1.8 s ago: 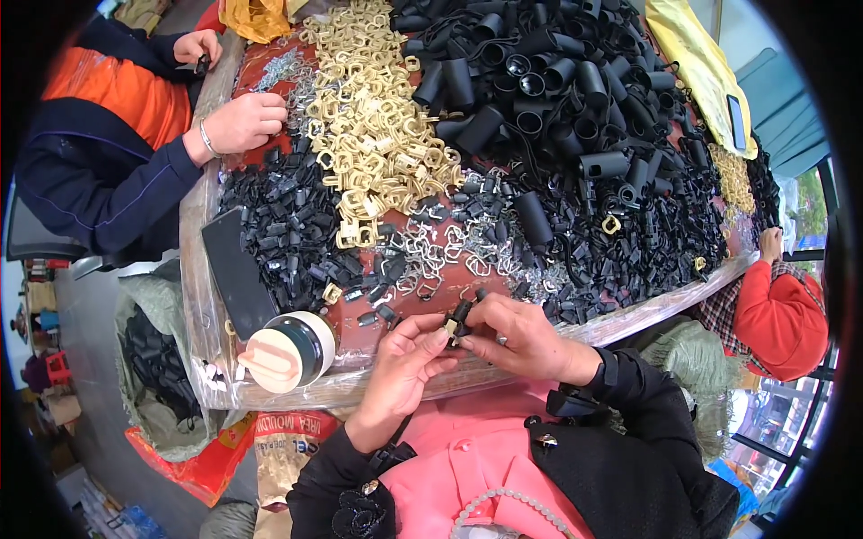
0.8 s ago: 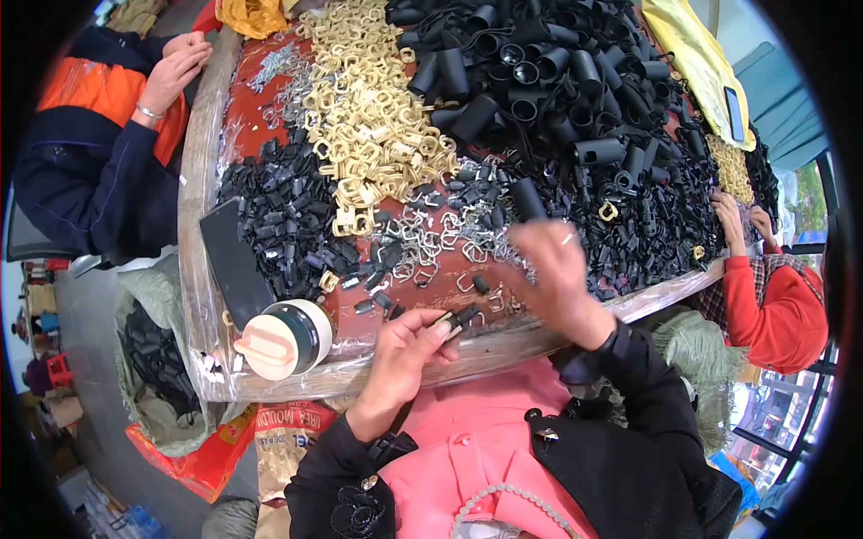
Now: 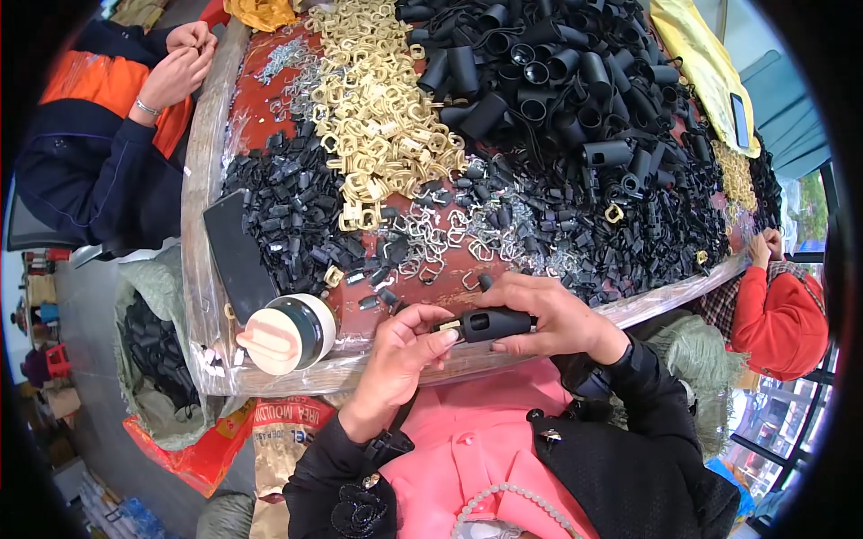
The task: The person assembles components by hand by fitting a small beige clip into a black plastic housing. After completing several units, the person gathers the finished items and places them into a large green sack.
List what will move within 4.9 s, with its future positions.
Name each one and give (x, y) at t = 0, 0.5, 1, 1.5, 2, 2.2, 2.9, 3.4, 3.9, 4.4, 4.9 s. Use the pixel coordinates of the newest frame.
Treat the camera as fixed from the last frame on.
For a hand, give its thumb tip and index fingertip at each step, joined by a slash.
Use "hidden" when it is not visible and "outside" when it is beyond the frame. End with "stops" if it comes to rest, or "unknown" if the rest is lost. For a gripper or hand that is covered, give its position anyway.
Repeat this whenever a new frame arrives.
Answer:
black cylindrical housing: (495, 323) (498, 319) (495, 325) (480, 327) (492, 349) (496, 358) (495, 394) (562, 385) hidden hidden hidden
black plastic insert: hidden hidden hidden hidden hidden hidden hidden hidden hidden (632, 273) (466, 339)
left hand: (450, 333)/(450, 315) (450, 325)/(453, 310) (460, 329)/(463, 312) (466, 343)/(451, 301) (477, 353)/(446, 279) (470, 354)/(451, 290) (460, 321)/(468, 257) (541, 331)/(545, 275) (543, 326)/(547, 299) (521, 319)/(527, 303) (466, 354)/(477, 321)
right hand: (502, 348)/(480, 300) (508, 342)/(485, 299) (494, 348)/(479, 306) (486, 353)/(471, 305) (506, 409)/(448, 315) (489, 411)/(443, 324) (476, 408)/(466, 375) (543, 408)/(537, 375) (680, 347)/(693, 331) (624, 287)/(629, 269) (517, 289)/(512, 278)

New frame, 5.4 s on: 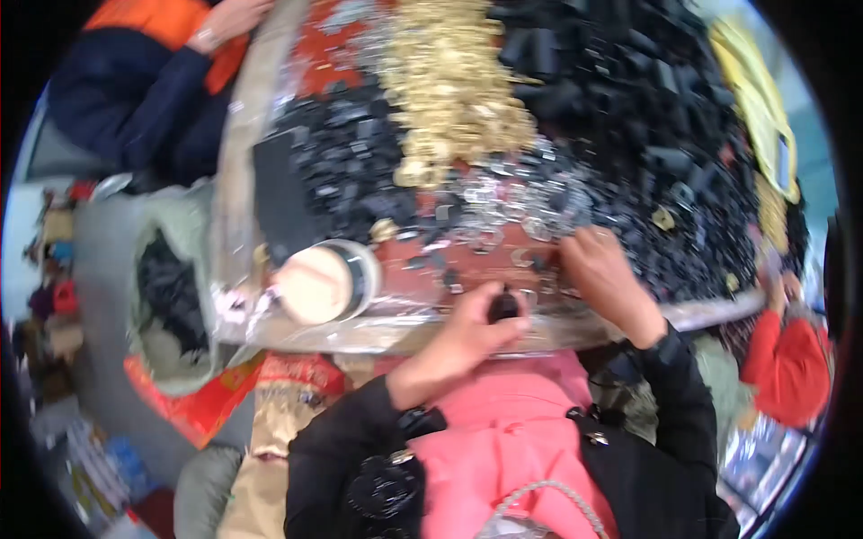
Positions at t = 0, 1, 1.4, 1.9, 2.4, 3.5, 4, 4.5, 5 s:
black plastic insert: (503, 307) (539, 281) (499, 267) (502, 271) (523, 277) (515, 289) (496, 272) (500, 259) (506, 272)
left hand: (524, 323)/(523, 309) (556, 283)/(547, 276) (532, 271)/(530, 264) (533, 271)/(525, 255) (512, 271)/(529, 269) (506, 295)/(521, 288) (482, 284)/(495, 271) (486, 273)/(493, 259) (491, 283)/(509, 269)
right hand: (574, 261)/(572, 255) (561, 278)/(557, 261) (565, 263)/(563, 256) (536, 297)/(540, 288) (544, 297)/(548, 287) (537, 300)/(537, 286) (529, 261)/(524, 243) (532, 270)/(529, 256) (528, 283)/(536, 276)

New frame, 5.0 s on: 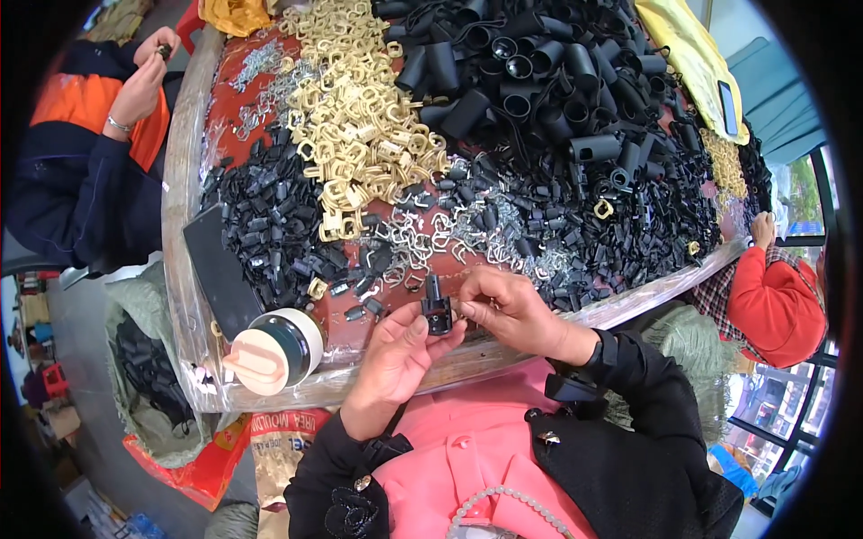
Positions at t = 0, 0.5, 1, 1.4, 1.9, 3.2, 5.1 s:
black plastic insert: (436, 306) (445, 309) (450, 308) (435, 333) (420, 332) (401, 296) hidden
small metal clip: (452, 302) (449, 319) hidden hidden hidden hidden hidden
left hand: (422, 321)/(440, 302) (431, 326)/(447, 308) (439, 328)/(453, 310) (421, 349)/(438, 327) (409, 351)/(421, 330) (390, 313)/(400, 297) unknown
right hand: (463, 310)/(469, 302) (458, 320)/(467, 315) (463, 328)/(469, 323) (435, 305)/(445, 293) (403, 204)/(381, 178) (473, 304)/(449, 289) (509, 281)/(506, 267)

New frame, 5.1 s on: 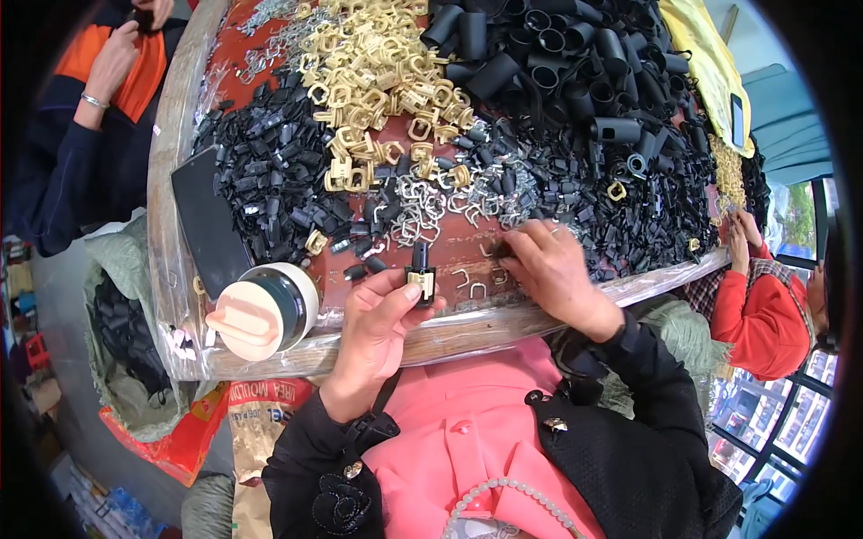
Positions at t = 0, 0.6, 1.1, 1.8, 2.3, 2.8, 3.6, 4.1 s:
black plastic insert: hidden (422, 273) (449, 267) (475, 275) (472, 255) (458, 288) (457, 278) hidden
small beige clip: hidden (423, 284) (449, 283) (469, 284) (463, 264) (460, 284) (461, 277) hidden
small black plastic cap: (502, 249) (454, 253) (471, 281) hidden hidden hidden hidden hidden
black cylindrical housing: (616, 131) (616, 131) (616, 131) (616, 131) (567, 188) (505, 286) (494, 285) (495, 308)
black cylindrical housing: (643, 151) (643, 151) (643, 151) (643, 151) (644, 196) (630, 220) stops
right hand: (520, 253)/(520, 238) (464, 263)/(462, 244) (464, 300)/(470, 274) (570, 210)/(577, 181) (555, 206)/(566, 163) (500, 316)/(494, 264) (480, 312)/(488, 258) (515, 377)/(452, 271)

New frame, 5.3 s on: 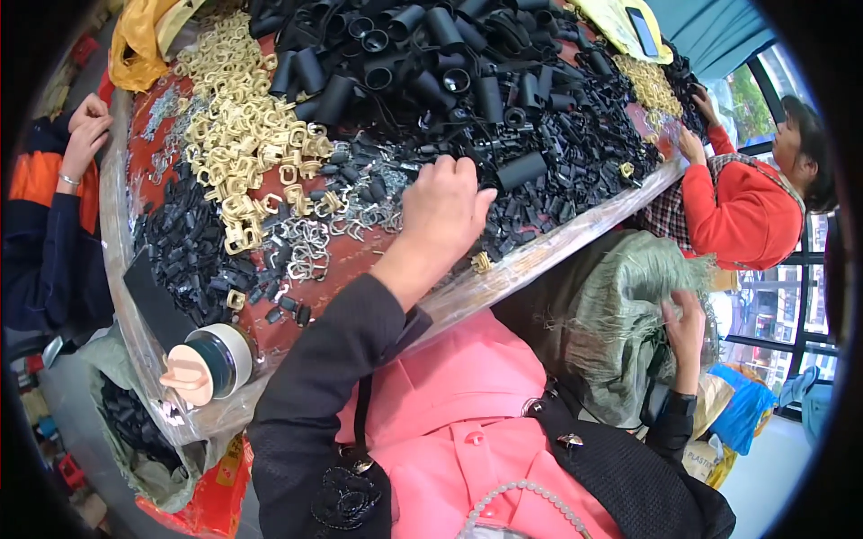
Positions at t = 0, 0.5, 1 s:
black plastic insert: hidden (402, 205) (327, 301)
left hand: (486, 193)/(466, 173) (403, 227)/(392, 214) (349, 308)/(344, 294)
right hand: (666, 306)/(676, 296) (479, 275)/(471, 266) (432, 281)/(432, 275)

